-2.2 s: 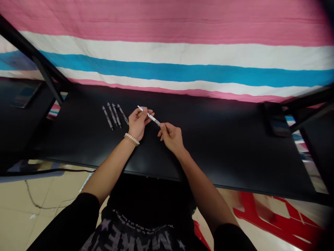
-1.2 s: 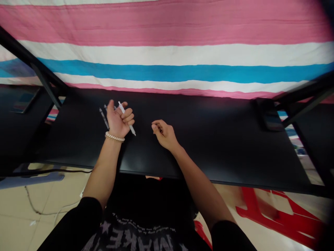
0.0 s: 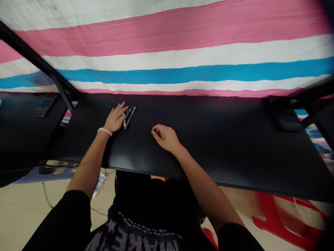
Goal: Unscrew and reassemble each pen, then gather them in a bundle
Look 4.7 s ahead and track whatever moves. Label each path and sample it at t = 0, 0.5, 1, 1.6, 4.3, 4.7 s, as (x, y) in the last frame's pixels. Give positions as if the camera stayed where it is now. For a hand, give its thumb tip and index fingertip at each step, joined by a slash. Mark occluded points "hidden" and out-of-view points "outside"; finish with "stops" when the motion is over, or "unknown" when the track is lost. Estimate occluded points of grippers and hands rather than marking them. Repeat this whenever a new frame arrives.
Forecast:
white pen: (124, 120) (126, 117) hidden hidden (158, 129) (158, 128)
grey pen: (130, 118) (139, 125) (130, 126) hidden (160, 131) (160, 132)
left hand: (125, 116)/(129, 107) (131, 121)/(131, 105) (134, 117)/(137, 108) (141, 123)/(144, 111) (167, 118)/(165, 114) (167, 115)/(164, 112)
right hand: (153, 132)/(152, 131) (150, 133)/(150, 128) (133, 129)/(134, 119) (143, 130)/(139, 116) unknown

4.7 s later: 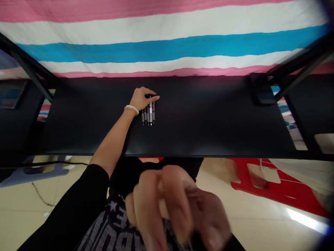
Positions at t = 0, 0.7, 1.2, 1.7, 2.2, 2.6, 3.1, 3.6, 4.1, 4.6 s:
grey pen: (153, 112) (154, 111) (154, 110) (154, 108) (154, 107) (157, 107) (167, 110) (165, 103) (160, 102) (161, 102)
grey pen: (143, 116) (143, 116) (143, 116) (143, 116) (143, 112) (142, 109) (142, 109) (140, 109) (143, 109) (143, 110)
left hand: (159, 97)/(156, 94) (156, 97)/(157, 96) (156, 96)/(157, 97) (155, 94)/(156, 96) (143, 88)/(146, 86) (138, 113)/(141, 110) (138, 113)/(141, 110) (136, 111)/(138, 106) (139, 112)/(142, 107) (140, 114)/(142, 109)
right hand: outside/(134, 232) (138, 127)/(152, 101) (138, 124)/(152, 98) (137, 124)/(152, 98) (148, 112)/(156, 99) (159, 114)/(155, 108) (163, 119)/(159, 118) (165, 112)/(167, 110) (163, 110)/(165, 110) (164, 109)/(166, 109)

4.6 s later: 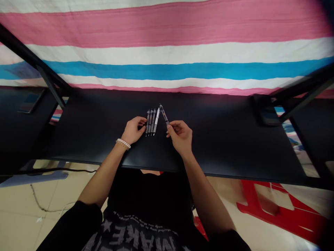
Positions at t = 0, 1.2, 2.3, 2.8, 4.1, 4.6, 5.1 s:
grey pen: (165, 118) (148, 117) (148, 109) (149, 109) (147, 109) stops
left hand: (144, 127)/(147, 122) (141, 102)/(143, 103) (144, 104)/(142, 106) (143, 104)/(141, 105) (142, 103)/(141, 105) stops
right hand: (168, 125)/(169, 125) (155, 121)/(154, 120) (155, 114)/(156, 112) (154, 114)/(156, 110) (153, 113)/(154, 114) (155, 112)/(152, 118) (151, 116)/(151, 118)

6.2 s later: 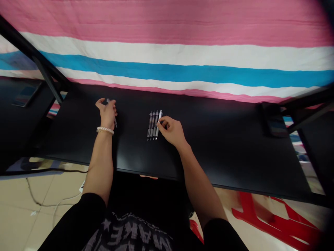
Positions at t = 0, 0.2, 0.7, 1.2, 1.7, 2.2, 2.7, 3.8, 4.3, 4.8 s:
white pen: (159, 124) (161, 122) (166, 115) (152, 113) (151, 113) (148, 112) (144, 110) stops
grey pen: (112, 113) (116, 108) (120, 109) stops
left hand: (112, 99)/(106, 98) (122, 112)/(114, 97) (117, 100)/(114, 99) (148, 110)/(149, 105) (145, 106)/(142, 109) (140, 103)/(139, 106) (132, 101)/(132, 106) (141, 104)/(140, 107) stops
right hand: (158, 124)/(158, 123) (162, 127)/(157, 126) (164, 119)/(166, 116) (152, 123)/(151, 124) (153, 122)/(152, 118) (152, 123)/(153, 119) (158, 121)/(154, 119) (155, 120)/(155, 120) (156, 119)/(156, 122) (156, 118)/(155, 119)

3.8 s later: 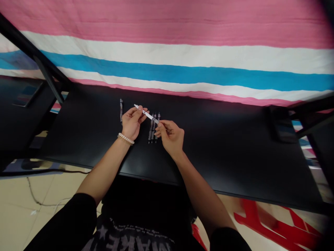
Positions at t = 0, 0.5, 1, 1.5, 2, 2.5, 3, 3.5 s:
left hand: (143, 106)/(142, 109) (144, 106)/(143, 109) (142, 106)/(142, 108) (142, 105)/(138, 101) (142, 105)/(141, 107) (144, 106)/(141, 107) (144, 106)/(142, 106) (143, 105)/(143, 105)
right hand: (158, 123)/(157, 122) (158, 122)/(158, 125) (159, 122)/(157, 121) (157, 125)/(155, 124) (156, 124)/(154, 124) (155, 125)/(156, 122) (156, 124)/(154, 129) (156, 123)/(151, 132)

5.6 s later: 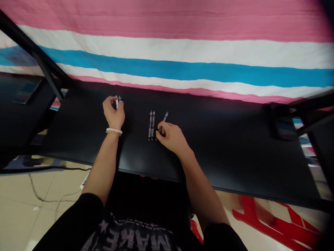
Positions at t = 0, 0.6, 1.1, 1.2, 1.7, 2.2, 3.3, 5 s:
white pen: (117, 106) (110, 111) stops
grey pen: (162, 125) (152, 117) (150, 112) (150, 112) (151, 113) (153, 115) (150, 113) (85, 108)
left hand: (120, 101)/(118, 99) (152, 108)/(151, 104) (145, 103)/(144, 105) (145, 103)/(145, 103) (147, 104)/(146, 105) (145, 104)/(145, 104) (146, 103)/(144, 105) (82, 96)/(105, 100)
right hand: (158, 132)/(157, 131) (155, 125)/(158, 125) (158, 120)/(157, 116) (160, 118)/(158, 115) (159, 118)/(157, 116) (156, 121)/(158, 120) (159, 118)/(157, 120) (151, 130)/(153, 129)

